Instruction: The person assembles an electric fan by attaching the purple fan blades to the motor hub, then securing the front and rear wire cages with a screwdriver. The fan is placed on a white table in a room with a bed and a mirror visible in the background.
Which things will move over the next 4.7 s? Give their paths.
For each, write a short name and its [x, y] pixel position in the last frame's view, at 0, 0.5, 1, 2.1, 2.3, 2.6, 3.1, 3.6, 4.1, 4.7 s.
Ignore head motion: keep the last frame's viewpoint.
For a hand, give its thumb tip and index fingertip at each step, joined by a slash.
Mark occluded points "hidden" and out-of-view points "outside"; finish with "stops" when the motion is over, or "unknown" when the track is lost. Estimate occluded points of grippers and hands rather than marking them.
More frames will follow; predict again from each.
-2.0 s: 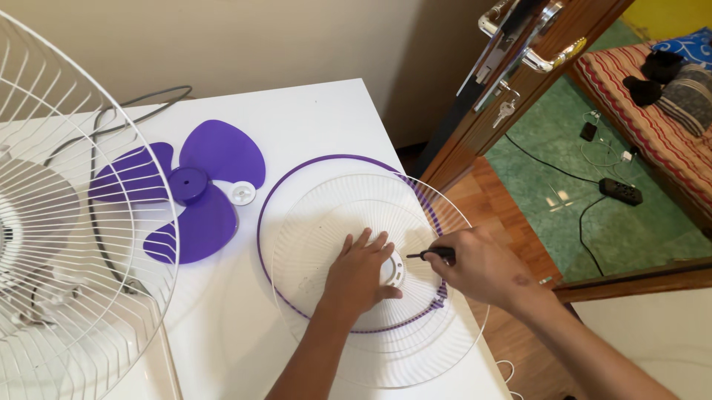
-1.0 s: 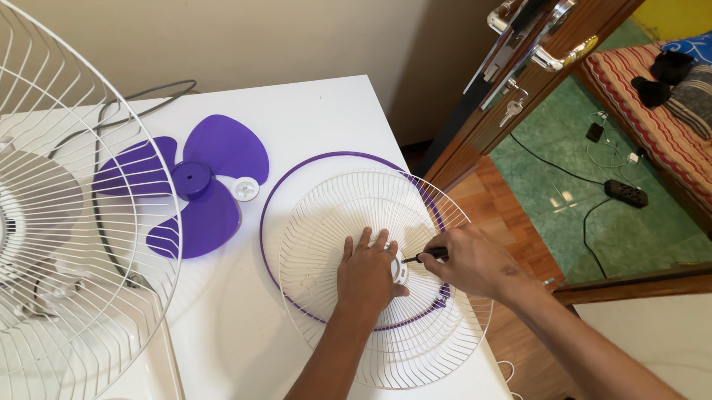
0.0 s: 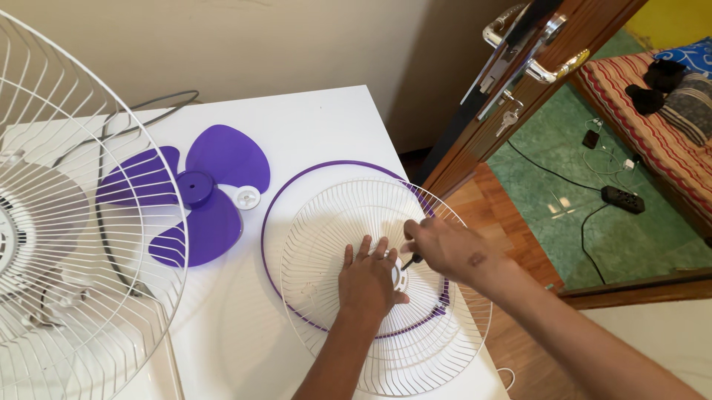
black screwdriver: [415, 259] [415, 257] [409, 263] [409, 261] [408, 265] [408, 267] [450, 252] [440, 266] stops
right hand: [408, 252]/[418, 240] [418, 259]/[416, 248] [408, 255]/[416, 249] [419, 255]/[422, 242] [417, 255]/[423, 241] [417, 256]/[428, 250] [446, 257]/[446, 246] [437, 276]/[439, 267] stops

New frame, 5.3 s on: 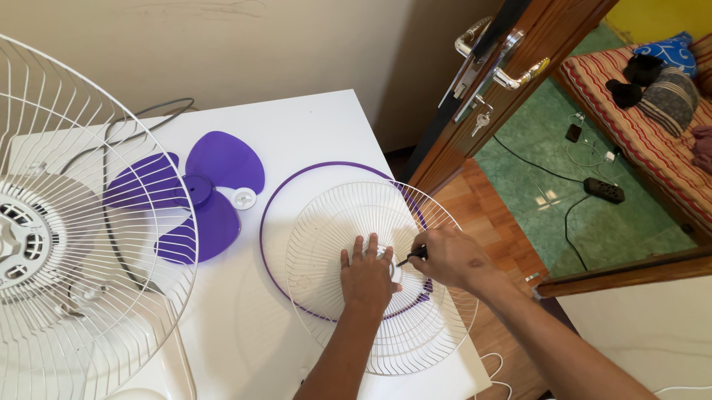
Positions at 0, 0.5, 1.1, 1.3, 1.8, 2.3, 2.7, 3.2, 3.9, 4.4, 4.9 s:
black screwdriver: [417, 254] [406, 254] [400, 256] [402, 256] [399, 259] [397, 261] [400, 260] [404, 257] [396, 265] [408, 262] [482, 262]
white front wire cage: [382, 276] [382, 276] [379, 275] [378, 276] [377, 276] [376, 276] [376, 275] [378, 275] [376, 277] [378, 268] [365, 253]
left hand: [399, 291]/[389, 249] [398, 290]/[387, 249] [397, 289]/[385, 247] [396, 289]/[385, 248] [396, 290]/[383, 247] [396, 290]/[383, 247] [395, 288]/[383, 246] [395, 288]/[384, 247] [394, 290]/[383, 248] [417, 298]/[387, 254] [402, 337]/[406, 302]
right hand: [415, 261]/[418, 255] [401, 252]/[402, 236] [399, 248]/[417, 250] [397, 259]/[403, 243] [403, 255]/[407, 245] [398, 260]/[404, 248] [401, 267]/[405, 251] [404, 266]/[413, 254] [401, 258]/[410, 247] [408, 250]/[426, 257] [480, 248]/[474, 263]

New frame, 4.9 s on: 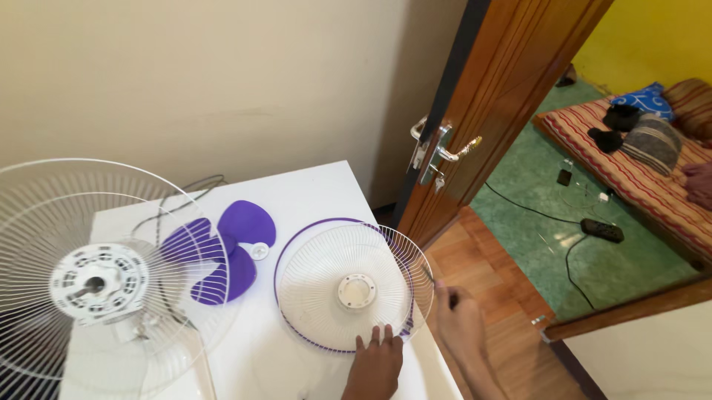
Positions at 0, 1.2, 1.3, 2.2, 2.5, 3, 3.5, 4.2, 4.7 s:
black screwdriver: [447, 293] [458, 253] [462, 253] [329, 288] [434, 265] [514, 299] [514, 308] [554, 324] [517, 327]
white front wire cage: [356, 290] [343, 258] [347, 259] [362, 288] [347, 290] [408, 273] [409, 268] [444, 260] [419, 291]
purple plastic ring: [344, 286] [344, 286] [344, 286] [344, 286] [344, 286] [344, 286] [342, 329] [307, 263] [315, 247]
left hand: [390, 364]/[393, 332] [244, 293]/[252, 284] [251, 296]/[258, 292] [313, 305]/[318, 289] [283, 319]/[288, 295] [303, 335]/[304, 326] [288, 338]/[283, 323] [292, 343]/[293, 346] [302, 315]/[297, 314]
right hand: [442, 281]/[443, 295] [429, 246]/[441, 259] [431, 251]/[446, 261] [314, 299]/[317, 304] [414, 269]/[447, 257] [490, 305]/[498, 310] [488, 302]/[496, 311] [525, 312]/[536, 319] [499, 328]/[500, 332]

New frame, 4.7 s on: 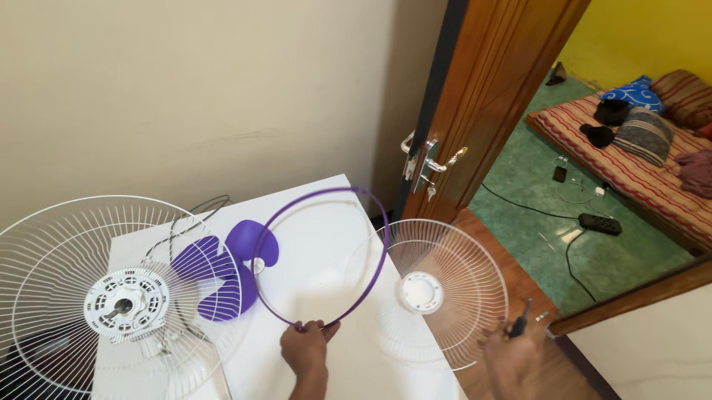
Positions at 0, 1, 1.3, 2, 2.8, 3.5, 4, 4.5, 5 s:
black screwdriver: [520, 323] [427, 284] [439, 284] [432, 274] [445, 297] [429, 318] [421, 315] [415, 315] [410, 311]
white front wire cage: [423, 293] [349, 302] [355, 311] [356, 309] [360, 307] [358, 298] [355, 302] [349, 300] [345, 305]
purple plastic ring: [322, 258] [349, 304] [360, 315] [357, 309] [362, 310] [359, 300] [357, 304] [350, 302] [348, 308]
left hand: [312, 324]/[308, 323] [346, 370]/[335, 376] [302, 326]/[273, 324] [294, 269]/[288, 289] [292, 280]/[285, 295] [286, 290]/[283, 306] [303, 329]/[289, 341] [297, 337]/[293, 344] [281, 315]/[275, 320]
right hand: [502, 325]/[503, 328] [420, 294]/[428, 294] [429, 291]/[434, 292] [425, 282]/[426, 284] [434, 308]/[438, 320] [426, 321]/[428, 324] [425, 321]/[426, 325] [418, 315]/[420, 326] [418, 317]/[423, 322]

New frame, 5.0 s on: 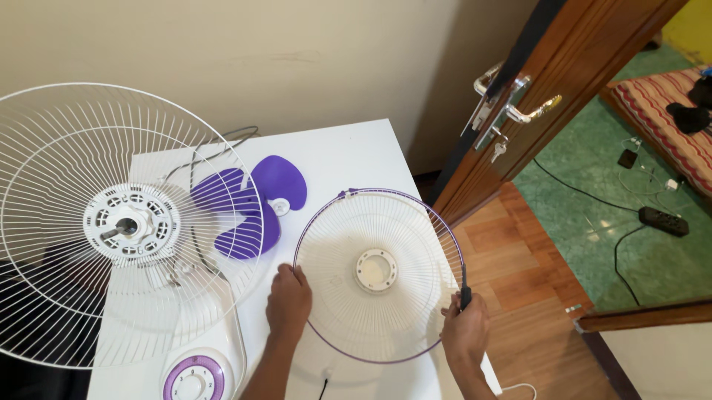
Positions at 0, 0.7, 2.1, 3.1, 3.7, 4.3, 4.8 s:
black screwdriver: [465, 293] [472, 236] [317, 186] [322, 209] stops
white front wire cage: [377, 272] [375, 273] [352, 274] stops
purple fan blades: [250, 201] [250, 201] [250, 201] [246, 222] [254, 184] [207, 110] [21, 200]
white blade cap nut: [280, 207] [280, 207] [280, 207] hidden [319, 158] [434, 117] [46, 254]
left hand: [301, 271]/[294, 275] [299, 251]/[293, 253] [350, 286]/[347, 262] [301, 271]/[307, 265] [230, 246]/[241, 236] [111, 128]/[126, 121] [12, 214]/[22, 196]
right hand: [454, 296]/[458, 303] [449, 243]/[459, 251] [318, 190]/[321, 189] [286, 198]/[299, 190] [305, 159]/[315, 164] [408, 98]/[430, 115] [28, 249]/[101, 244]

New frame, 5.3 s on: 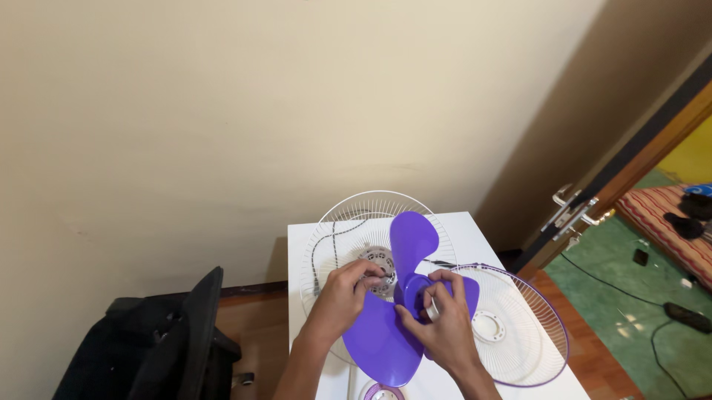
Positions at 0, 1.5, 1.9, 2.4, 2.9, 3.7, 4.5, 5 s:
purple fan blades: [413, 293] [418, 270] [416, 268] [406, 265] [412, 263] [404, 261] [407, 259] [401, 260]
white blade cap nut: [433, 310] [440, 291] [438, 287] [428, 281] [436, 276] [430, 276] [432, 269] [427, 268]
left hand: [368, 281]/[380, 273] [328, 270]/[319, 261] [334, 261]/[329, 241] [332, 261]/[328, 243] [331, 265]/[326, 246] stops
right hand: [399, 311]/[427, 307] [423, 295]/[426, 279] [419, 293]/[422, 281] [414, 288]/[415, 261] [422, 285]/[422, 263] [416, 283]/[417, 273] [419, 281]/[424, 272] [415, 278]/[436, 273]

